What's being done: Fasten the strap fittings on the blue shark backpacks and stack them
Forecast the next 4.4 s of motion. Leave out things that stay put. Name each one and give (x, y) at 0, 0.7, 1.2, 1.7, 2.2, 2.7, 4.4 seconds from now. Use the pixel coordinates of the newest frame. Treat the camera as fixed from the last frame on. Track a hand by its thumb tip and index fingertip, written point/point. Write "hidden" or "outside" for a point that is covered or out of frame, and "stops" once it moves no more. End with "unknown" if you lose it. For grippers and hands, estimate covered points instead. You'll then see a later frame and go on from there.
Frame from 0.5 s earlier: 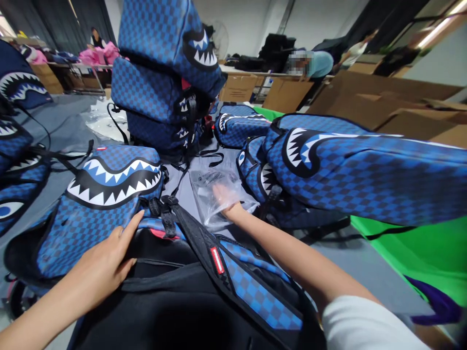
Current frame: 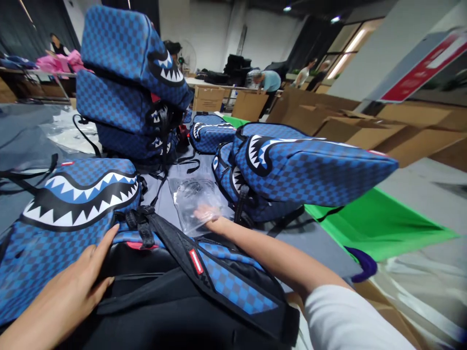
green pen-shaped tool: hidden (245, 241) (210, 334) (158, 269) (131, 276) (102, 283) (386, 287)
blue checkered shark backpack: (174, 323) outside outside outside outside outside hidden
black and pink hang tag: hidden (213, 244) (158, 325) (135, 277) hidden hidden hidden

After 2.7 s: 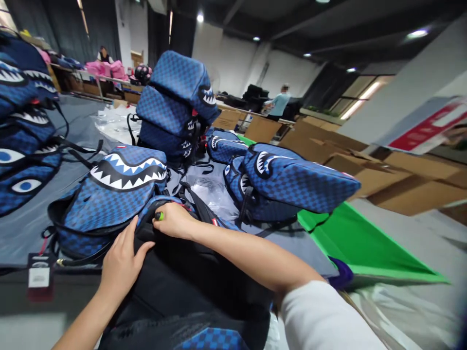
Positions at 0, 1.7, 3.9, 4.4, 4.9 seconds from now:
green pen-shaped tool: (160, 216) (338, 250) hidden hidden (219, 238)
blue checkered shark backpack: (190, 287) (461, 41) (257, 140) stops
blue checkered shark backpack: (113, 194) (113, 194) (121, 185) (100, 175) (114, 240)
left hand: (151, 241)/(137, 217) (462, 83)/(466, 70) (140, 208)/(144, 190) (54, 174)/(59, 166) (92, 256)/(105, 234)
right hand: (157, 222)/(158, 226) (325, 246)/(305, 234) unknown

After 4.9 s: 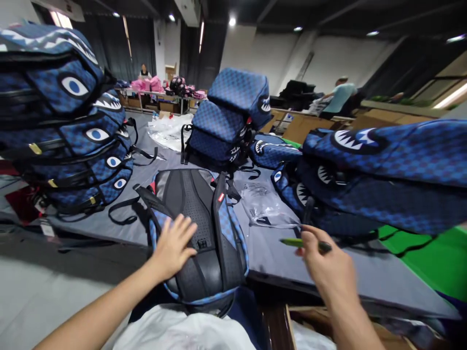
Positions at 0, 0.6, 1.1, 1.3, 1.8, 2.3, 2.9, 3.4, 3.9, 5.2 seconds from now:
green pen-shaped tool: (304, 244) (237, 215) (253, 233) (254, 242) (252, 236) (250, 230) (249, 223) (246, 225) (244, 224) (243, 223)
blue checkered shark backpack: (196, 233) (189, 229) (190, 232) (193, 238) (200, 242) (194, 236) (191, 225) (185, 223) (188, 225) (187, 229)
left hand: (186, 244)/(192, 228) (184, 277)/(191, 260) (216, 228)/(223, 217) (238, 223)/(227, 214) (223, 212)/(217, 200) (223, 221)/(221, 211) (220, 218)/(219, 212) (220, 221)/(219, 219) stops
right hand: (300, 231)/(300, 228) (232, 222)/(234, 207) (240, 231)/(251, 224) (241, 237)/(254, 230) (236, 231)/(249, 226) unknown

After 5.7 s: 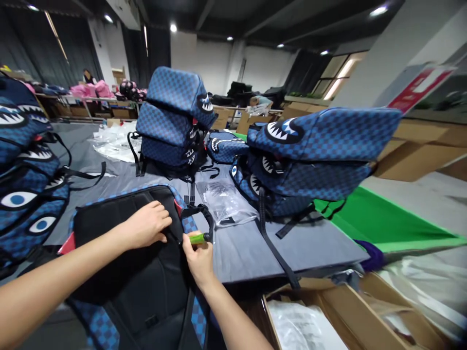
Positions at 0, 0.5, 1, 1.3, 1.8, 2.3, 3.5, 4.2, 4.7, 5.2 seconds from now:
green pen-shaped tool: (196, 238) (204, 268) (164, 284) (163, 293) (177, 277) (174, 243) (169, 229) stops
blue checkered shark backpack: (139, 267) (118, 290) (141, 304) (154, 287) (164, 289) (159, 283) (161, 276) (161, 276) (167, 280) (169, 280)
left hand: (166, 240)/(163, 231) (151, 246)/(135, 243) (127, 245)/(132, 222) (145, 233)/(151, 200) (147, 250)/(163, 203) (151, 239)/(163, 204) (155, 236)/(166, 204) (156, 237)/(166, 203) (147, 242)/(160, 202) (144, 239)/(153, 202)
right hand: (184, 236)/(184, 241) (179, 252)/(171, 235) (149, 277)/(137, 268) (152, 280)/(143, 273) (162, 268)/(158, 256) (160, 244)/(164, 223) (169, 237)/(166, 214) stops

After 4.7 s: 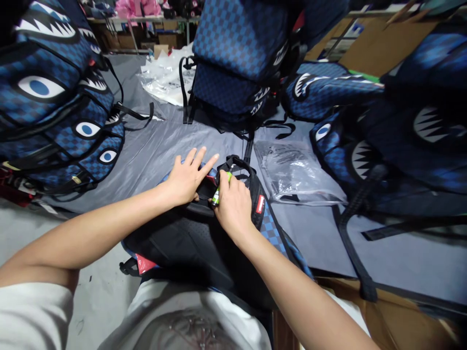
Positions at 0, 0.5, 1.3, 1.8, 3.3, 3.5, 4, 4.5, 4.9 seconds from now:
green pen-shaped tool: (221, 189) (221, 188) (211, 206) (207, 205) (203, 205) (199, 204) (200, 205) (204, 206) (200, 203)
blue checkered shark backpack: (213, 238) (216, 239) (203, 240) (206, 237) (200, 235) stops
left hand: (195, 196)/(217, 156) (193, 193)/(208, 154) (182, 189)/(204, 156) (180, 185)/(204, 156) (181, 179)/(202, 157) stops
right hand: (220, 199)/(222, 172) (222, 198)/(222, 172) (203, 209)/(197, 201) (199, 207)/(194, 200) (194, 203)/(194, 198) (191, 202)/(191, 197) stops

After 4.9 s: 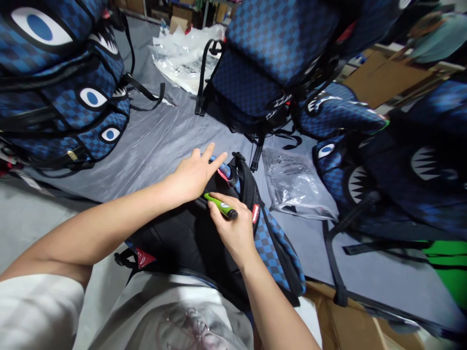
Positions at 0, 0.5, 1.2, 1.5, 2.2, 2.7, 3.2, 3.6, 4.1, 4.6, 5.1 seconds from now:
green pen-shaped tool: (220, 205) (220, 209) (209, 230) (182, 258) (188, 230) (191, 190) (167, 160) (169, 160) (170, 164) (198, 215) (167, 209)
blue checkered shark backpack: (215, 233) (216, 236) (213, 244) (217, 251) (220, 249) (213, 248) (204, 238) (207, 238) (207, 238) (219, 242) (216, 244)
left hand: (198, 178)/(225, 155) (197, 179)/(224, 155) (184, 190)/(217, 162) (169, 198)/(193, 162) (154, 202)/(172, 155) (155, 198)/(174, 155) (159, 197)/(168, 164) (157, 198)/(163, 159) (154, 194)/(164, 162) (146, 200)/(160, 156) (143, 199)/(159, 157)
right hand: (210, 203)/(207, 197) (210, 205)/(207, 199) (197, 232)/(195, 225) (173, 266)/(170, 253) (178, 228)/(172, 221) (180, 196)/(181, 173) (162, 189)/(157, 163) (167, 183)/(162, 160) (170, 182)/(163, 159) (187, 211)/(179, 197) (164, 213)/(156, 203)

